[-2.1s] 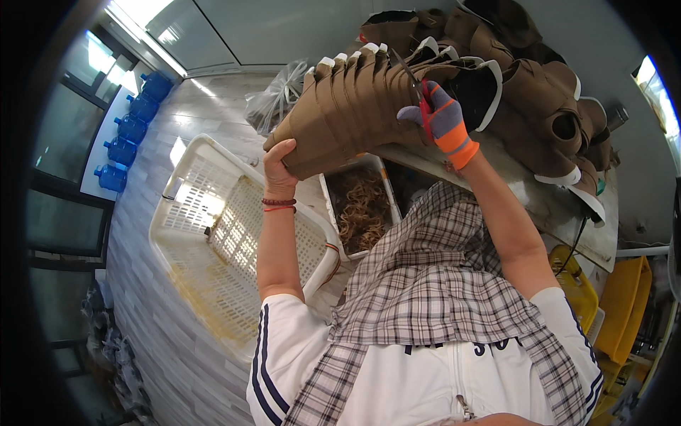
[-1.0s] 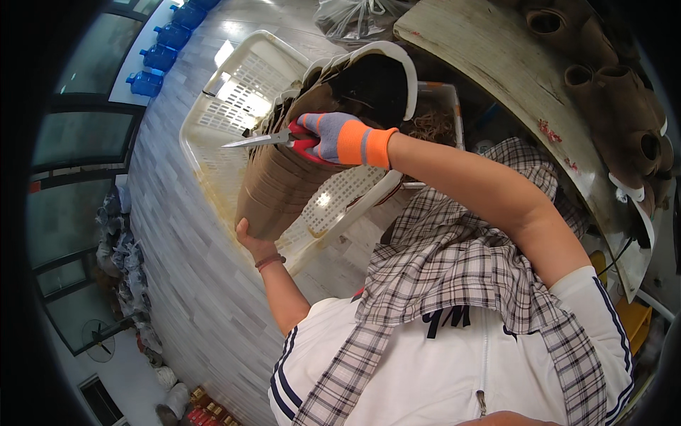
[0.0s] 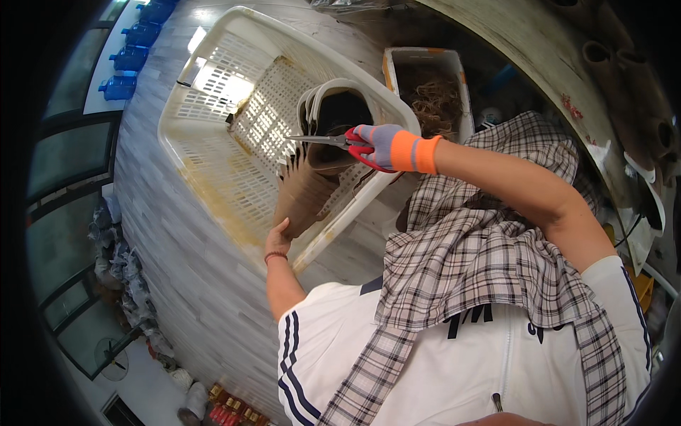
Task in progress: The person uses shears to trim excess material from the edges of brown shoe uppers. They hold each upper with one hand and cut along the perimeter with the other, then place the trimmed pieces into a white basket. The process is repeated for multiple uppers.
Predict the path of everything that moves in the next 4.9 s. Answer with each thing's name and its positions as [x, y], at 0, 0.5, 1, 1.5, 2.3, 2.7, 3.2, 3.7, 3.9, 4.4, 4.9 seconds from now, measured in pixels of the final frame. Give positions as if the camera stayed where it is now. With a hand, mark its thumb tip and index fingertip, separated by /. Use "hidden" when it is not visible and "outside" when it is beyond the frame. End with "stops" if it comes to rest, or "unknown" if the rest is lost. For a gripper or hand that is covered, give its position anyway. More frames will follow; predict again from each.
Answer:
red-handled shears: [343, 141] [556, 131] [572, 71] [602, 99] [604, 91] stops
stack of brown shoe uppers: [317, 165] [317, 149] [310, 128] [295, 137] [306, 177] [299, 169] [311, 175] [306, 171] [301, 172] [304, 171] [311, 167]
left hand: [286, 217]/[288, 214] [303, 194]/[296, 195] [310, 125]/[279, 110] [327, 139]/[320, 129] [347, 174]/[341, 178] [335, 164]/[337, 158] [328, 188]/[330, 189] [320, 187]/[317, 190] [302, 189]/[299, 192] [316, 168]/[304, 167] [314, 168]/[301, 161]
right hand: [356, 132]/[348, 135] [537, 138]/[537, 117] [568, 84]/[581, 74] [588, 101]/[603, 92] [593, 97]/[600, 82] [596, 101]/[601, 89] [594, 97]/[602, 85] [594, 97]/[599, 84] [592, 97]/[599, 82] [589, 96]/[601, 84] [593, 100]/[602, 89]

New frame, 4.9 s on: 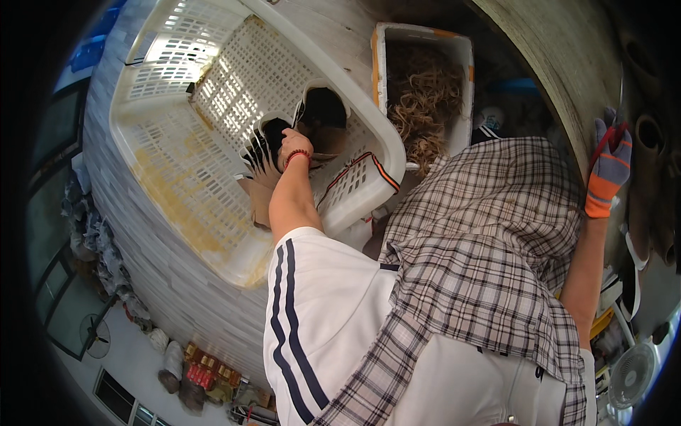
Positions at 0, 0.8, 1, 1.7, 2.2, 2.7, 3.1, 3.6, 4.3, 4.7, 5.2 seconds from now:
red-handled shears: [617, 124] [573, 93] [567, 96] [579, 218] [572, 225] [515, 208] [542, 207] [529, 179] [529, 179] [534, 188] [531, 186]
stack of brown shoe uppers: [298, 144] [330, 153] stops
single brown shoe upper: [679, 197] [679, 197] [679, 197] hidden [523, 191] [487, 166] [502, 174] [490, 168] [497, 177] stops
left hand: [296, 139]/[283, 131] [277, 121]/[265, 120] [266, 43]/[261, 31] unknown
right hand: [604, 129]/[616, 122] [562, 111]/[581, 103] [555, 111]/[568, 101] [583, 218]/[584, 204] [553, 232]/[569, 229] [517, 220]/[527, 213] [535, 212]/[540, 209] [533, 196]/[548, 185] [536, 194]/[546, 185] [539, 203]/[550, 195] [535, 199]/[543, 195]

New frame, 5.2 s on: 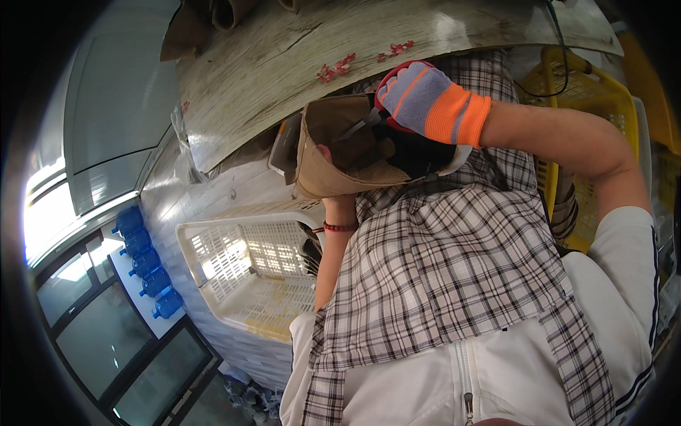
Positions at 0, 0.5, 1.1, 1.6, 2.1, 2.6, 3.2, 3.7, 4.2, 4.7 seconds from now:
red-handled shears: [375, 117] [387, 84] [379, 160] [381, 157] [400, 160] [405, 157] [386, 157] [384, 158] [394, 154] [388, 152]
single brown shoe upper: [367, 147] [363, 146] [359, 157] [364, 154] [367, 155] [367, 155] [369, 154] [371, 155] [370, 158] [368, 166]
left hand: [318, 148]/[326, 133] [310, 149]/[316, 132] [337, 193]/[335, 190] [338, 191]/[336, 187] [336, 188]/[340, 181] [347, 190]/[348, 187] [344, 193]/[341, 178] [339, 190]/[342, 181] [333, 194]/[335, 183] [327, 192]/[332, 182]
right hand: [397, 114]/[396, 99] [410, 105]/[417, 89] [409, 158]/[398, 139] [410, 153]/[403, 136] [434, 159]/[421, 135] [434, 153]/[423, 134] [408, 181]/[415, 136] [405, 184]/[417, 140] [418, 176]/[429, 133] [412, 166]/[424, 130]

